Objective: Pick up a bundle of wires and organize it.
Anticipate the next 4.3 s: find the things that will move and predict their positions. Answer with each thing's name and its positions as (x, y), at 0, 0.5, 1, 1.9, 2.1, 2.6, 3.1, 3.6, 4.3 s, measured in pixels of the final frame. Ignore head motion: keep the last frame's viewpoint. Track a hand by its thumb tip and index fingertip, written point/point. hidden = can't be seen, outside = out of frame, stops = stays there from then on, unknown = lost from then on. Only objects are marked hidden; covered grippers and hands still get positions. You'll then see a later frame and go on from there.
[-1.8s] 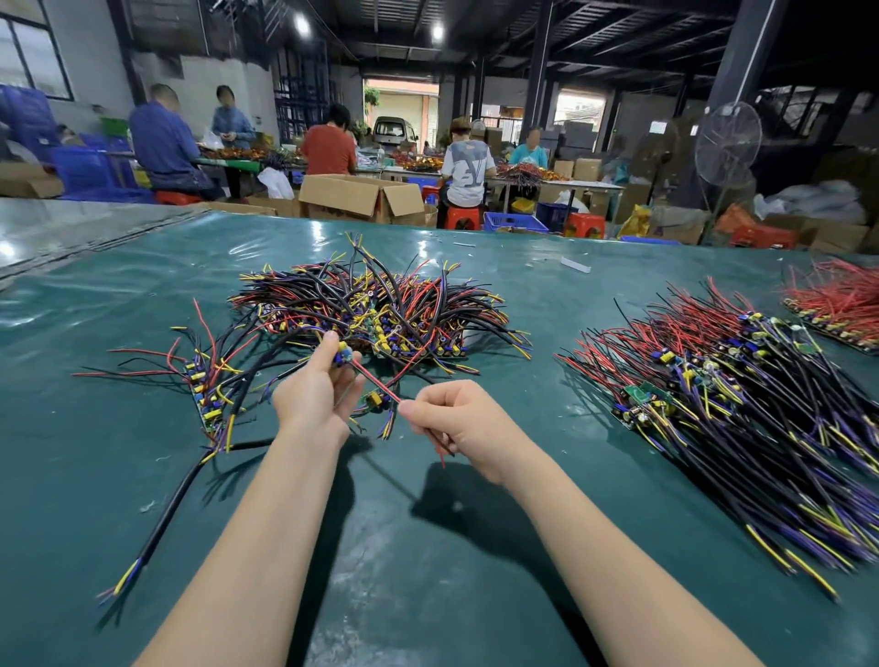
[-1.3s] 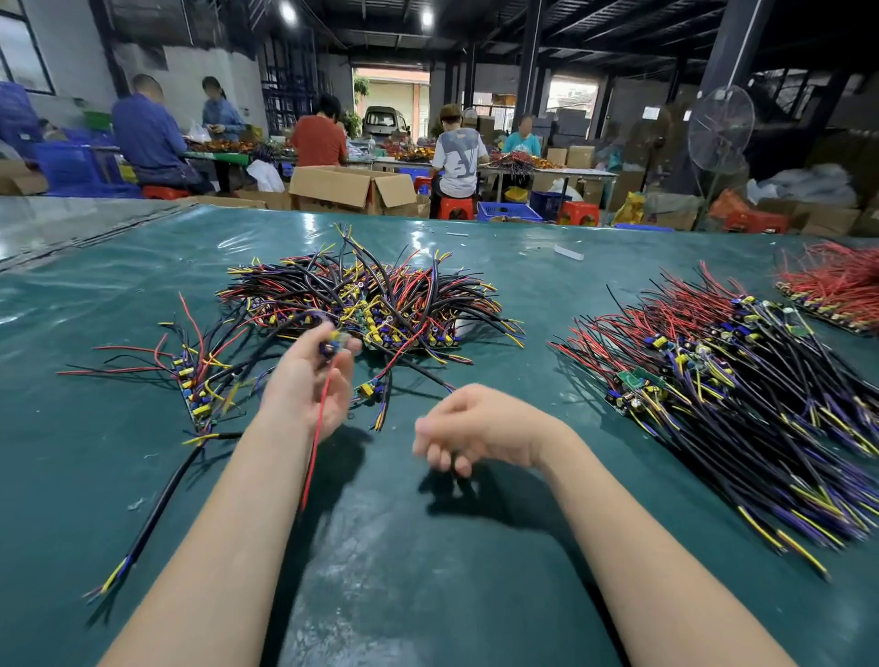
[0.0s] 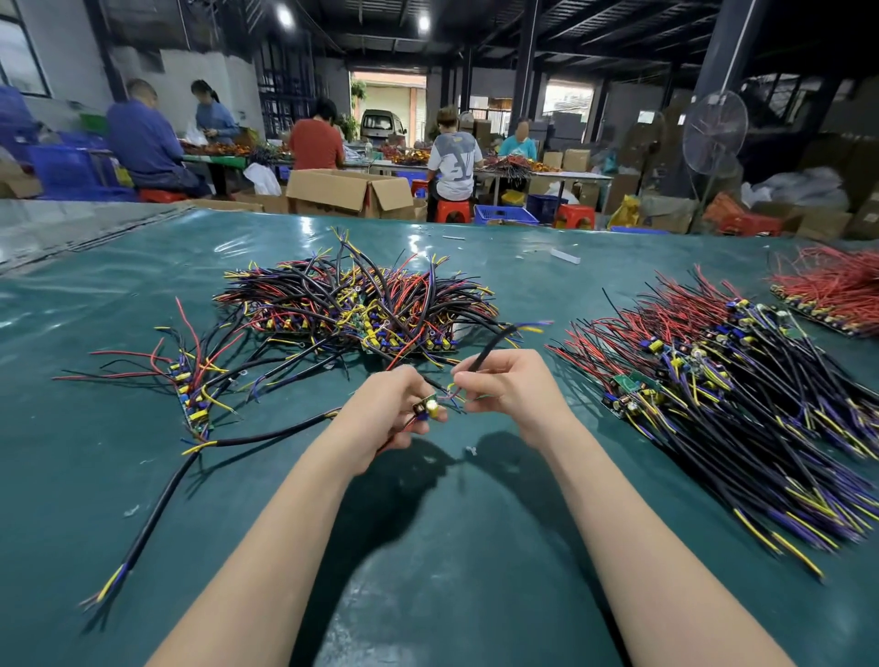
small circuit board with black cable and red wire: (427, 407) (419, 417) (429, 420) (416, 414) (410, 413) (415, 424) (425, 410) (420, 413) (431, 420)
left hand: (428, 380)/(433, 394) (447, 385)/(454, 406) (451, 392)/(464, 413) (448, 394)/(452, 406) (443, 390)/(449, 398) (428, 413)/(450, 416) (446, 383)/(453, 411) (447, 391)/(463, 403) (451, 408)/(475, 409)
right hand: (451, 379)/(452, 375) (448, 363)/(450, 375) (452, 353)/(457, 353) (451, 361)/(461, 371) (454, 371)/(460, 365) (451, 383)/(456, 380) (451, 368)/(462, 371) (466, 356)/(467, 353) (484, 356)/(498, 345)

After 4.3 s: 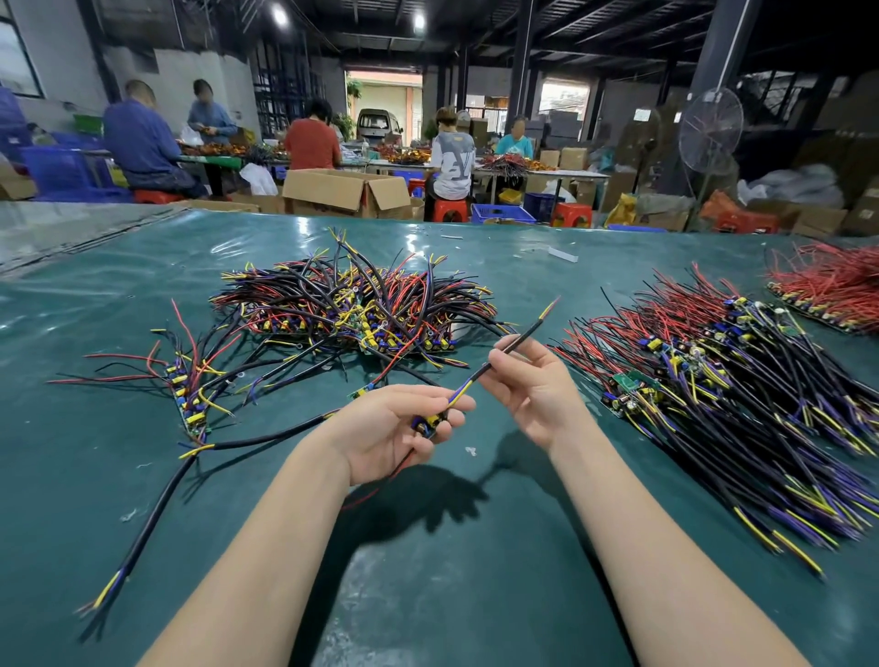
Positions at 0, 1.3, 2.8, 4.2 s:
small circuit board with black cable and red wire: (430, 422) (427, 442) (409, 438) (423, 444)
left hand: (449, 410)/(474, 411) (457, 406)/(470, 435) (440, 421)/(454, 435) (453, 422)/(467, 439)
right hand: (482, 357)/(497, 346) (476, 355)/(478, 350) (529, 338)/(526, 351) (534, 341)/(541, 342)

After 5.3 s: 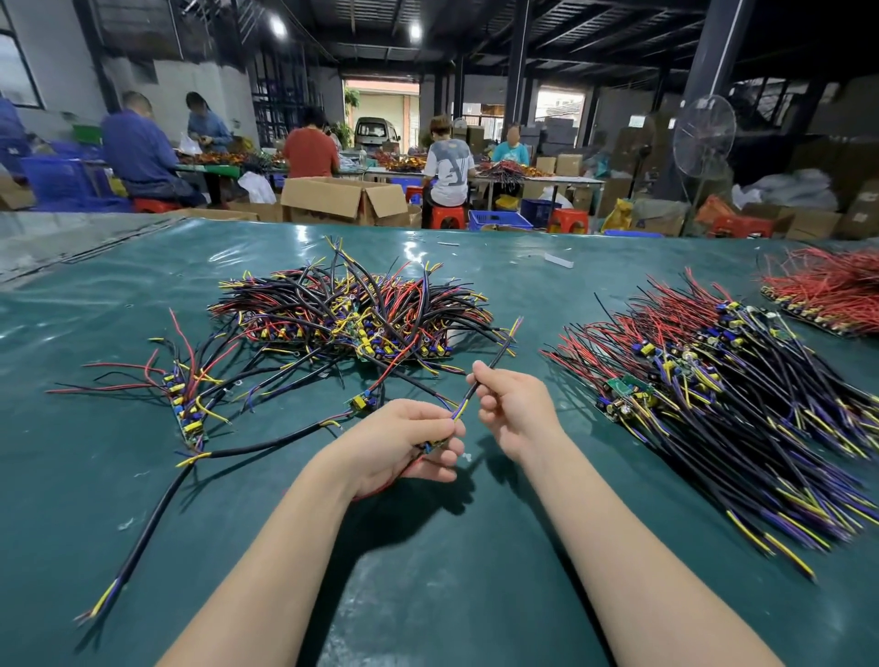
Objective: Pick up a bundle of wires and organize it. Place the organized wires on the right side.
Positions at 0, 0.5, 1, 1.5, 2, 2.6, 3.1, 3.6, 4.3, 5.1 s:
small circuit board with black cable and red wire: (431, 443) (373, 373) (373, 377) (311, 373) (399, 416) (400, 451) (436, 402) (665, 379) hidden hidden
small circuit board with black cable and red wire: (363, 402) (363, 402) (363, 402) (363, 402) hidden hidden hidden hidden (414, 397) (439, 397)
left hand: (460, 428)/(465, 436) (371, 345)/(379, 336) (364, 349)/(374, 343) (310, 346)/(317, 343) (424, 400)/(435, 401) (406, 442)/(404, 443) (419, 390)/(415, 386) (415, 392)/(420, 396) (389, 419)/(401, 417) (431, 401)/(444, 408)
right hand: (466, 365)/(467, 379) (385, 401)/(386, 425) (389, 402)/(401, 412) (379, 479)/(401, 481) (430, 399)/(398, 375) (401, 452)/(395, 436) (431, 402)/(434, 393) (643, 385)/(652, 378) (421, 400)/(421, 405) (427, 384)/(437, 376)

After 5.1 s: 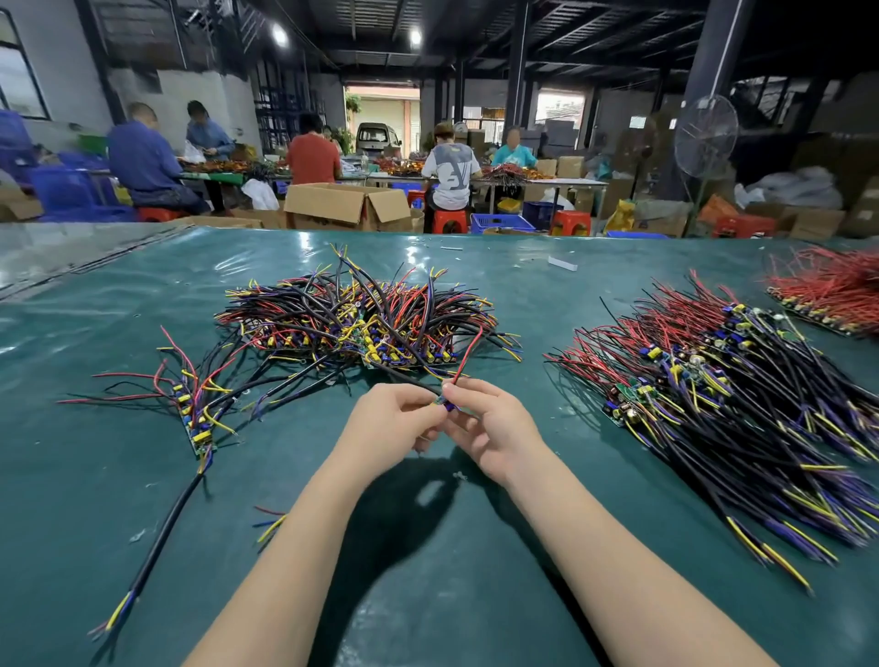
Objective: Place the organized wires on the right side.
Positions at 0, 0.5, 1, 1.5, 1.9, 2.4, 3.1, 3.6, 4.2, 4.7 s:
small circuit board with black cable and red wire: (446, 404) (442, 417) (440, 427) (428, 461) (421, 444) (419, 422) (445, 418) (455, 419) (378, 363) (401, 360)
left hand: (439, 409)/(451, 416) (455, 398)/(459, 418) (462, 413)/(457, 430) (446, 449)/(455, 454) (434, 429)/(446, 444) (432, 403)/(444, 420) (438, 415)/(462, 407) (453, 420)/(466, 408) (381, 368)/(381, 360) (397, 356)/(392, 351)
right hand: (433, 391)/(444, 383) (437, 391)/(445, 390) (466, 382)/(476, 381) (487, 377)/(499, 371) (497, 370)/(504, 362) (447, 383)/(439, 387) (458, 381)/(459, 381) (518, 356)/(521, 352) (547, 348)/(541, 354) (431, 388)/(439, 389)

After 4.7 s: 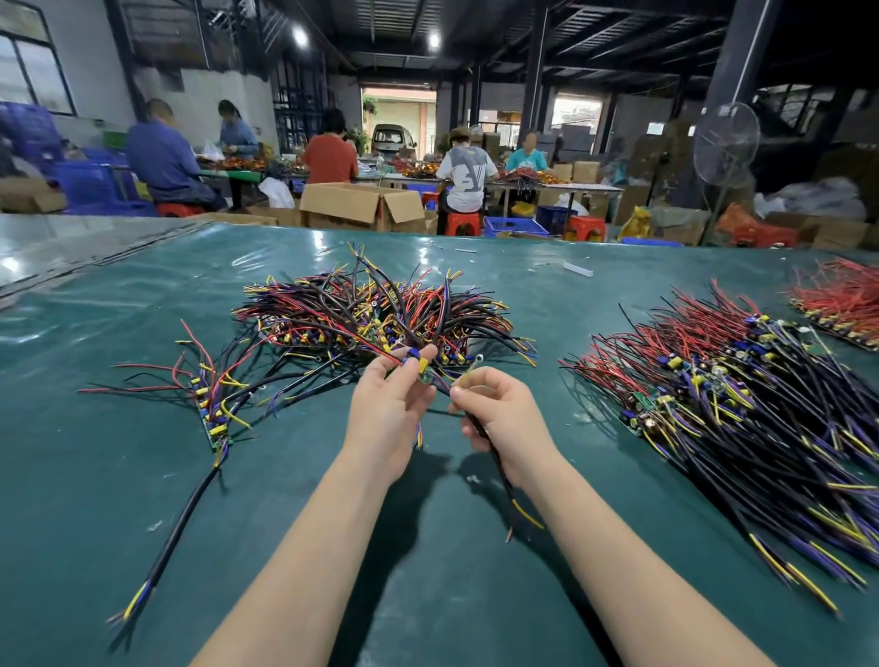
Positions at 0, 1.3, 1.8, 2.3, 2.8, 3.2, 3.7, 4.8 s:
small circuit board with black cable and red wire: (419, 362) (430, 455) (441, 442) (450, 449) (460, 457) (463, 461) (457, 445) (467, 460)
left hand: (414, 357)/(410, 352) (424, 381)/(432, 392) (453, 406)/(463, 409) (458, 401)/(478, 411) (463, 416)/(474, 421) (456, 443)/(469, 430) (462, 440)/(465, 425) (456, 409)/(462, 419)
right hand: (448, 390)/(456, 392) (474, 430)/(459, 435) (477, 367)/(495, 391) (463, 382)/(458, 391) (457, 384)/(456, 393) (458, 394)/(460, 402) (470, 374)/(466, 379) (467, 387)/(461, 394)

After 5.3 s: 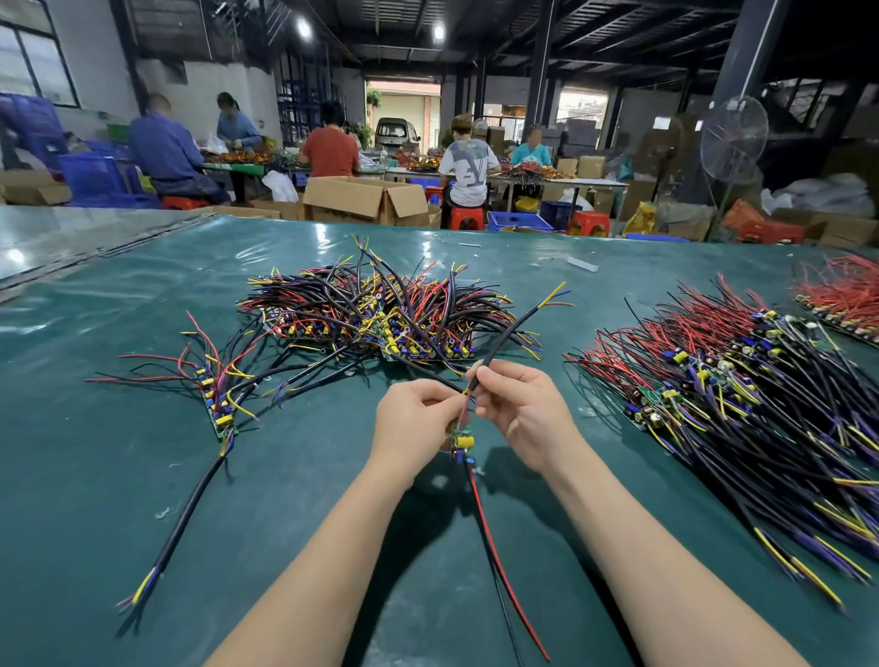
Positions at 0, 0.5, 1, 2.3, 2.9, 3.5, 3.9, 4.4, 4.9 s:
small circuit board with black cable and red wire: (463, 447) (485, 426) (487, 435) (441, 456) (439, 454) (445, 464) (448, 465) (445, 479) (443, 479)
left hand: (460, 400)/(474, 410) (490, 422)/(497, 419) (483, 408)/(495, 411) (475, 430)/(484, 435) (463, 424)/(471, 429) (478, 433)/(487, 438) (480, 435)/(490, 441) (493, 441)/(497, 456) (489, 441)/(497, 455)
right hand: (471, 369)/(464, 375) (489, 359)/(492, 374) (480, 362)/(477, 363) (544, 346)/(548, 347) (543, 365)/(549, 368) (539, 375)/(537, 356) (533, 374)/(534, 372) (546, 357)/(542, 365) (534, 365)/(535, 362)

